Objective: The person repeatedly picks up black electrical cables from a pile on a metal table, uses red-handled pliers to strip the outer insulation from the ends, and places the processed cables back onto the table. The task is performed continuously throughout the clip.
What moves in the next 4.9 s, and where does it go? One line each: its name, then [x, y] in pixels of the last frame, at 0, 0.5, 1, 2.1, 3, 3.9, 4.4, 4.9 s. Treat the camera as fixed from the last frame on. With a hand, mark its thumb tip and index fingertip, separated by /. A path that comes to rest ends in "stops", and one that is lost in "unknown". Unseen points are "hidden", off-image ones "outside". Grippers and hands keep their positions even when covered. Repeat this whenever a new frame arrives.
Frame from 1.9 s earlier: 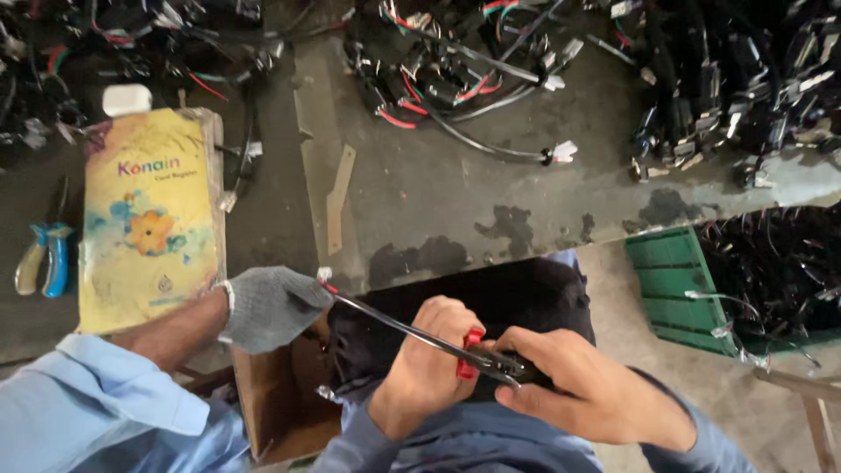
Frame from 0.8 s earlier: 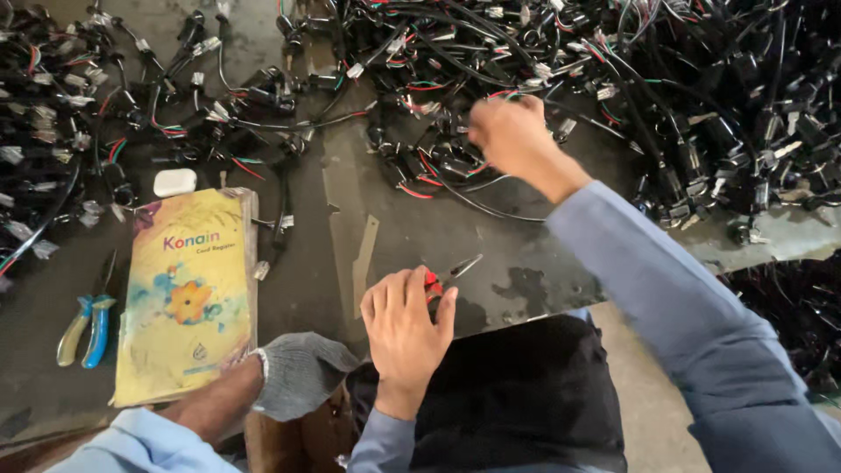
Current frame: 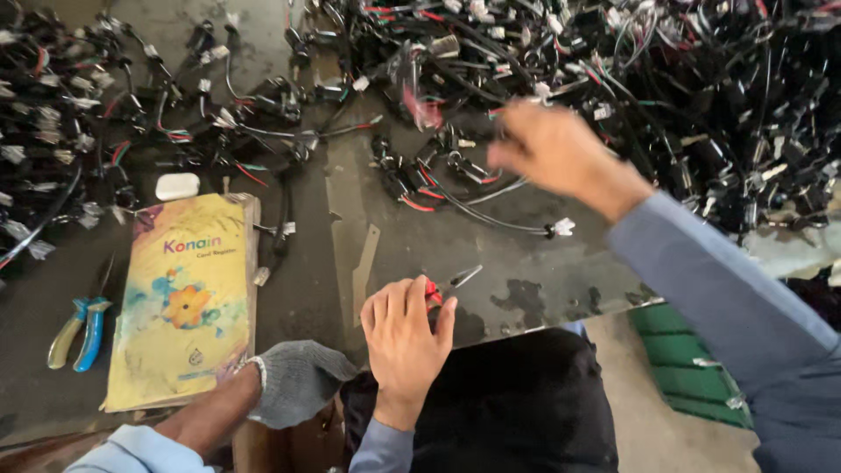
red-handled pliers: [432, 292] [433, 291] [436, 292] [446, 304] [454, 278] [457, 287] [472, 232] [467, 290]
small bunch of black cables: [453, 173] [460, 170] [455, 162] [431, 246] [446, 248] [446, 248] [469, 194] [469, 209]
large tangle of black cables: [473, 46] [473, 46] [473, 46] [473, 46] [452, 58] [450, 122] [489, 94] [487, 141]
black cable with switch: hidden hidden hidden hidden hidden hidden [560, 209] [534, 216]
left hand: [452, 301]/[420, 278] [453, 300]/[422, 276] [453, 301]/[423, 280] [463, 321]/[436, 288] [473, 302]/[441, 276] [477, 309]/[447, 286] [472, 253]/[454, 233] [526, 219]/[533, 206]
right hand: [493, 158]/[514, 132] [524, 154]/[506, 142] [474, 130]/[472, 111] [499, 251]/[489, 227] [448, 127]/[462, 87] [493, 279]/[492, 222] [534, 230]/[509, 194] [494, 435]/[497, 421]

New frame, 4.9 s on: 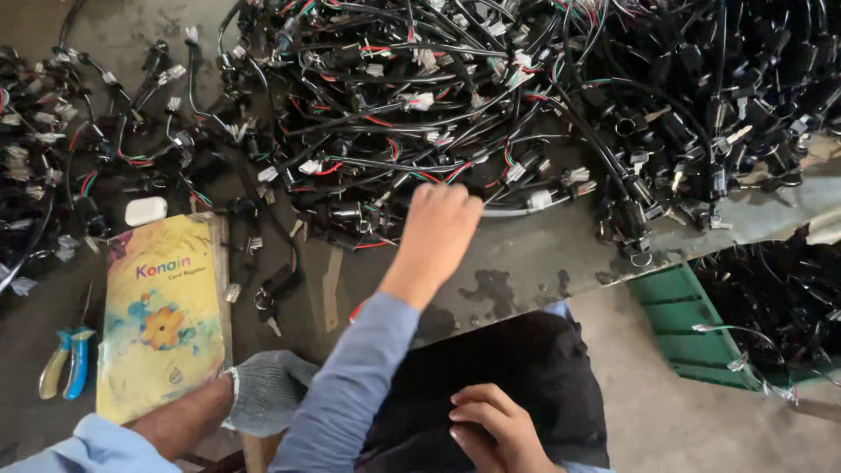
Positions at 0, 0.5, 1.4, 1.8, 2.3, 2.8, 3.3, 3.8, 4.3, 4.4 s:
red-handled pliers: [360, 310] [360, 310] [360, 310] [360, 310] [360, 310] [360, 310] [360, 310] [360, 310] [441, 408] [471, 443]
black cable with switch: [486, 212] [534, 371] [347, 375] [387, 347] [400, 341] [380, 387] [386, 375] [410, 393] [462, 309] [450, 316]
left hand: [475, 216]/[480, 203] [487, 412]/[492, 408] [381, 399]/[414, 394] [450, 411]/[435, 388] [459, 415]/[435, 384] [464, 408]/[457, 391] [460, 408]/[462, 390] [494, 437]/[489, 410] [457, 420]/[446, 400] [482, 450]/[473, 427]
right hand: [462, 429]/[463, 416] [570, 327]/[537, 324] [467, 435]/[462, 421] [469, 422]/[460, 394] [466, 433]/[460, 395] [466, 415]/[465, 396] [460, 416]/[468, 395] [502, 433]/[489, 416] [502, 391]/[495, 369] [505, 409]/[494, 381]

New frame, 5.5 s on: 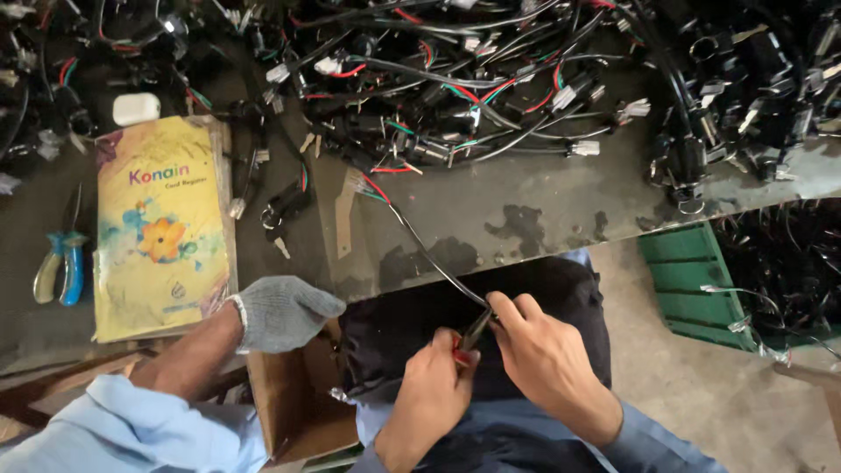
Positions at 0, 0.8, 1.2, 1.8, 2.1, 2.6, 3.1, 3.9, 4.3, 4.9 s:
red-handled pliers: [463, 352] [482, 343] [452, 311] [445, 192] stops
black cable with switch: [431, 260] [429, 299] [634, 100] hidden hidden hidden hidden hidden hidden hidden
black cable with switch: hidden hidden hidden [497, 220] [467, 286] [527, 344] [372, 351] [424, 302] [390, 326] [398, 338]
left hand: [471, 360]/[457, 348] [492, 350]/[482, 330] [455, 322]/[442, 298] [488, 235]/[493, 192] [468, 334]/[480, 324] [502, 380]/[493, 350] [388, 367]/[425, 369] [460, 346]/[450, 316] [479, 358]/[466, 318] [475, 383]/[478, 368]
right hand: [498, 330]/[497, 301] [509, 367]/[514, 342] [639, 248]/[675, 216] [490, 329]/[480, 296] [450, 409]/[436, 365] [559, 298]/[533, 310] [460, 369]/[465, 347] [475, 361]/[472, 323] [481, 361]/[481, 328] [490, 388]/[486, 376]

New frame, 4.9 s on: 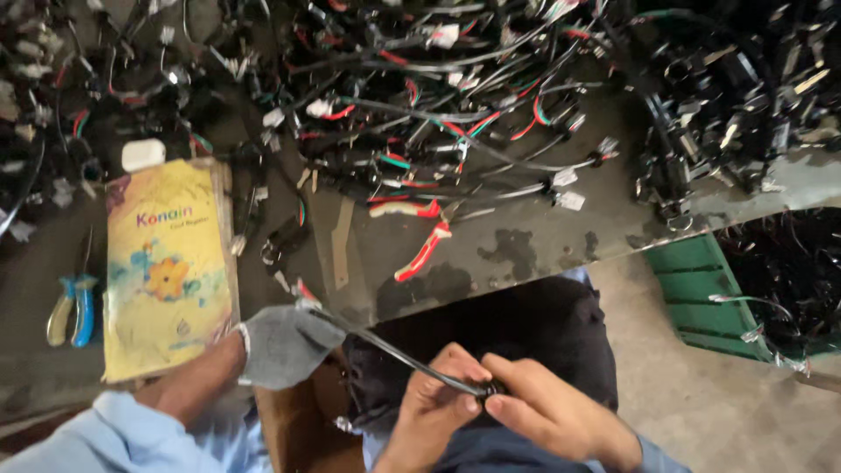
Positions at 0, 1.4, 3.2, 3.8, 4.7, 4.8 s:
red-handled pliers: [432, 223] [482, 352] [455, 319] [456, 227] stops
black cable with switch: [401, 356] [450, 284] [648, 113] hidden hidden hidden
black cable with switch: hidden [457, 198] [457, 198] [439, 176] [408, 322] [389, 350]
left hand: [479, 397]/[481, 382] [497, 368]/[489, 348] [466, 336]/[447, 317] [421, 267]/[429, 261] [413, 375]/[442, 381] [412, 381]/[432, 382]
right hand: [494, 402]/[490, 390] [515, 362]/[501, 314] [664, 233]/[673, 221] [493, 376]/[494, 367] [476, 391]/[472, 361] [470, 376]/[469, 360]

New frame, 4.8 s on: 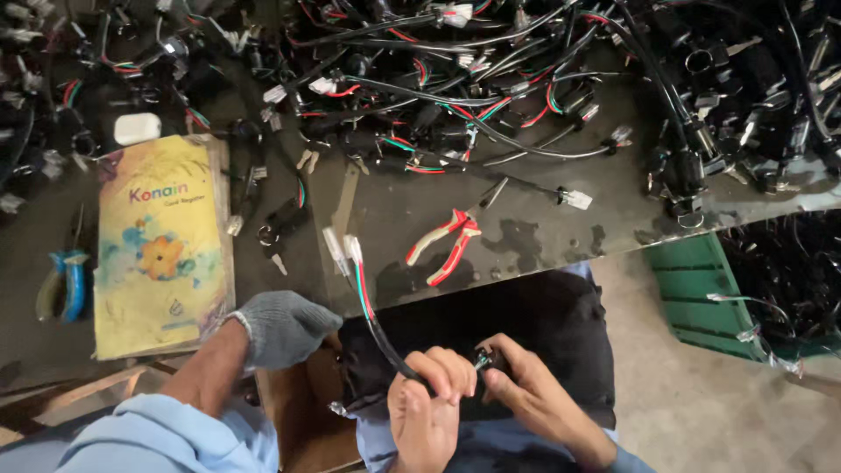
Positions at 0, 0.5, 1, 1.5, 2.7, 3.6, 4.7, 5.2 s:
red-handled pliers: [460, 229] [460, 229] [470, 225] [454, 409] [473, 374] [365, 222] stops
black cable with switch: [390, 352] [405, 297] [543, 238] [524, 242] [437, 281] [424, 311] [430, 287] [418, 304]
left hand: [414, 385]/[435, 386] [446, 347]/[433, 314] [490, 258]/[459, 215] [471, 415]/[458, 405] [462, 374]/[446, 367] [426, 342]/[451, 349] [479, 368]/[464, 341] [477, 368]/[460, 333]
right hand: [472, 380]/[470, 363] [479, 378]/[475, 351] [524, 340]/[517, 315] [531, 355]/[516, 338] [512, 371]/[513, 366] [484, 385]/[477, 367] [495, 384]/[485, 360] [494, 389]/[484, 358]

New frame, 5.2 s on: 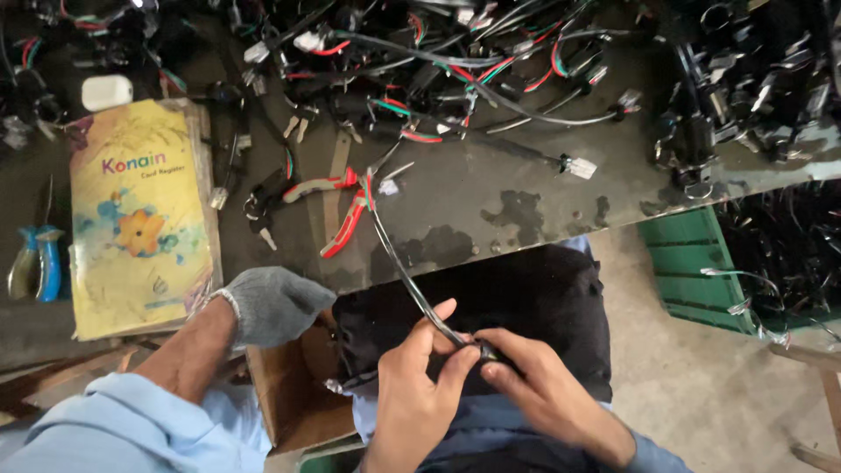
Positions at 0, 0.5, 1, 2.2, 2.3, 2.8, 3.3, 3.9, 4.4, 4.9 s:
red-handled pliers: [352, 192] [352, 192] [352, 192] [480, 340] [463, 347] [465, 348] [467, 352] [482, 353] [461, 348] [434, 182]
black cable with switch: [407, 280] [403, 306] [415, 324] [433, 274] [457, 256] [438, 258] [426, 259] [416, 342] [445, 277] hidden
left hand: [469, 347]/[452, 311] [486, 349]/[492, 331] [506, 377]/[500, 358] [492, 352]/[482, 332] [480, 359]/[470, 335] [470, 357]/[460, 337] [478, 360]/[463, 350] [492, 348]/[488, 325] [475, 346]/[462, 333] [431, 125]/[433, 107]
right hand: [485, 367]/[475, 335] [486, 361]/[491, 335] [504, 376]/[497, 370] [510, 350]/[495, 307] [508, 338]/[500, 297] [500, 337]/[494, 305] [508, 332]/[503, 297] [522, 398]/[515, 365] [511, 331]/[516, 296] [489, 328]/[497, 311]

